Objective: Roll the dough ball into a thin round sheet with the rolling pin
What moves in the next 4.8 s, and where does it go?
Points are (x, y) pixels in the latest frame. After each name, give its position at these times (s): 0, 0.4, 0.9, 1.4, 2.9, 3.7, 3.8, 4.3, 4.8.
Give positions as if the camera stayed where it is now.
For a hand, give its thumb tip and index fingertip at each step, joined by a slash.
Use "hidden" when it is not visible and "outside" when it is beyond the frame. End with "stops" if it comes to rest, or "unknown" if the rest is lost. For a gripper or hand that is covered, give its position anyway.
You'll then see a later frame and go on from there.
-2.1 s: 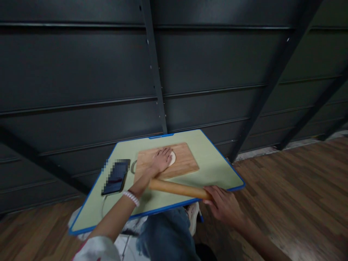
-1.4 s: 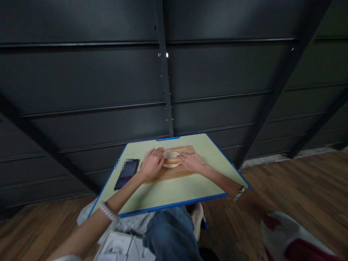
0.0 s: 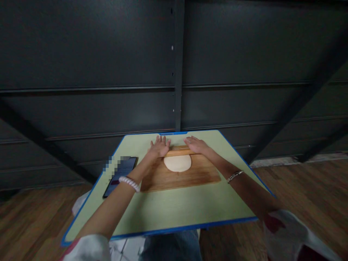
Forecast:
wooden rolling pin: (178, 152) (177, 149) (178, 154) (177, 163) (175, 154) (169, 151) (169, 151) (173, 156) (177, 160)
left hand: (170, 140)/(165, 137) (165, 134)/(162, 133) (166, 147)/(163, 143) (171, 167)/(162, 156) (168, 148)/(164, 151) (164, 143)/(161, 146) (166, 142)/(162, 142) (176, 152)/(170, 145) (180, 167)/(182, 152)
right hand: (184, 140)/(185, 140) (186, 134)/(189, 135) (189, 144)/(188, 141) (194, 160)/(192, 151) (177, 143)/(176, 143) (169, 136)/(171, 137) (170, 136)/(171, 137) (178, 140)/(175, 139) (188, 146)/(183, 144)

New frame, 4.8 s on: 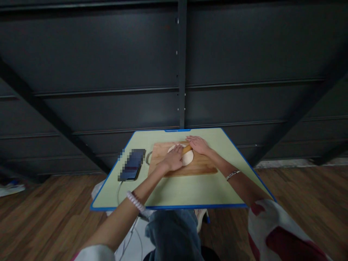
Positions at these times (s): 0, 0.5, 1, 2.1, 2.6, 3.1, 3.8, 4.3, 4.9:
wooden rolling pin: (179, 154) (182, 156) (183, 158) (184, 155) (186, 149) (188, 149) (185, 152) (180, 153) (180, 157)
left hand: (182, 159)/(184, 147) (186, 165)/(190, 151) (185, 167)/(191, 157) (182, 151)/(180, 143) (185, 141)/(187, 137) (185, 136)/(182, 131) (177, 145)/(176, 143) (174, 157)/(173, 149) (175, 172)/(174, 156)
right hand: (190, 142)/(186, 140) (198, 148)/(194, 145) (210, 163)/(204, 157) (195, 154)/(199, 149) (198, 140)/(199, 142) (197, 142)/(197, 142) (191, 144)/(192, 142) (189, 143)/(190, 142) (190, 145)/(190, 144)

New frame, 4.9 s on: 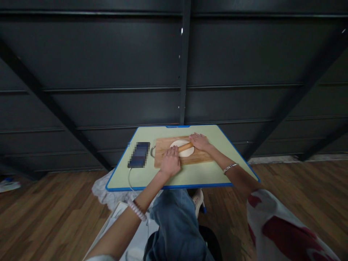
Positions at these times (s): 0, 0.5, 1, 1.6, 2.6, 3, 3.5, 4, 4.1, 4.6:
wooden rolling pin: (182, 149) (184, 152) (186, 154) (184, 151) (183, 149) (182, 152) (179, 157) (181, 156) (181, 154) (183, 148)
left hand: (178, 159)/(177, 147) (178, 165)/(181, 154) (174, 157)/(179, 151) (170, 154)/(172, 151) (179, 138)/(178, 134) (174, 143)/(175, 139) (171, 149)/(172, 143) (173, 152)/(170, 143) (174, 150)/(172, 141) (180, 140)/(177, 139)
right hand: (190, 138)/(190, 137) (195, 145)/(193, 143) (200, 155)/(199, 151) (198, 153)/(196, 147) (191, 148)/(195, 143) (193, 156)/(193, 150) (192, 165)/(190, 159) (193, 162)/(192, 152) (189, 159)/(193, 149) (190, 142)/(193, 140)

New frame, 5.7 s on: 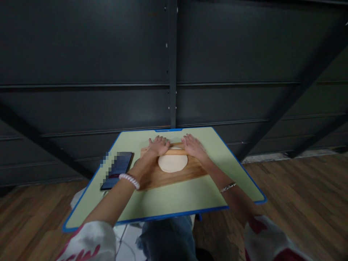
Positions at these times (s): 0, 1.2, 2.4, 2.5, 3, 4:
wooden rolling pin: (174, 152) (175, 170) (166, 153) (166, 153) (163, 151) (172, 159)
left hand: (170, 141)/(167, 140) (169, 180)/(159, 162) (159, 147)/(151, 143) (158, 146)/(151, 143) (157, 144)/(151, 141) (172, 164)/(165, 153)
right hand: (182, 139)/(184, 137) (190, 174)/(186, 163) (168, 136)/(168, 134) (166, 135)/(167, 133) (163, 129)/(166, 131) (189, 150)/(186, 144)

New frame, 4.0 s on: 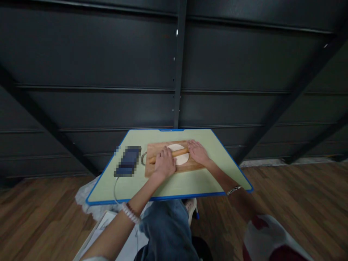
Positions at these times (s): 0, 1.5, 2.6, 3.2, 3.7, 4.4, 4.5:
wooden rolling pin: (174, 154) (178, 157) (177, 146) (177, 150) (180, 156) (177, 160) (176, 157)
left hand: (175, 158)/(169, 149) (173, 151)/(169, 144) (172, 134)/(168, 138) (171, 142)/(171, 140) (169, 149)/(170, 146) (169, 162)/(168, 154) (171, 154)/(166, 147)
right hand: (190, 147)/(187, 143) (188, 155)/(188, 147) (188, 132)/(189, 135) (187, 144)/(187, 142) (186, 157)/(187, 151) (184, 156)/(182, 150) (179, 151)/(179, 145)

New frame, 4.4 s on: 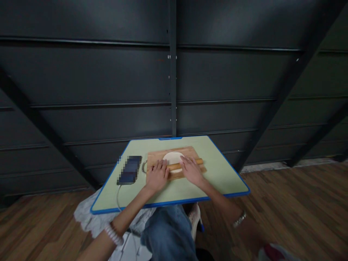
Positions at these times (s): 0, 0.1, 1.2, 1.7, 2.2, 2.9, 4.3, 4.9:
wooden rolling pin: (176, 166) (175, 164) (172, 155) (173, 157) (173, 160) (175, 167) (169, 162) (165, 162)
left hand: (169, 168)/(167, 161) (170, 160)/(165, 155) (173, 140)/(173, 142) (173, 144)/(172, 140) unknown
right hand: (182, 162)/(181, 157) (177, 157)/(178, 152) (166, 146)/(167, 143) (164, 147)/(166, 143) (167, 155)/(166, 147) (170, 171)/(168, 159) unknown

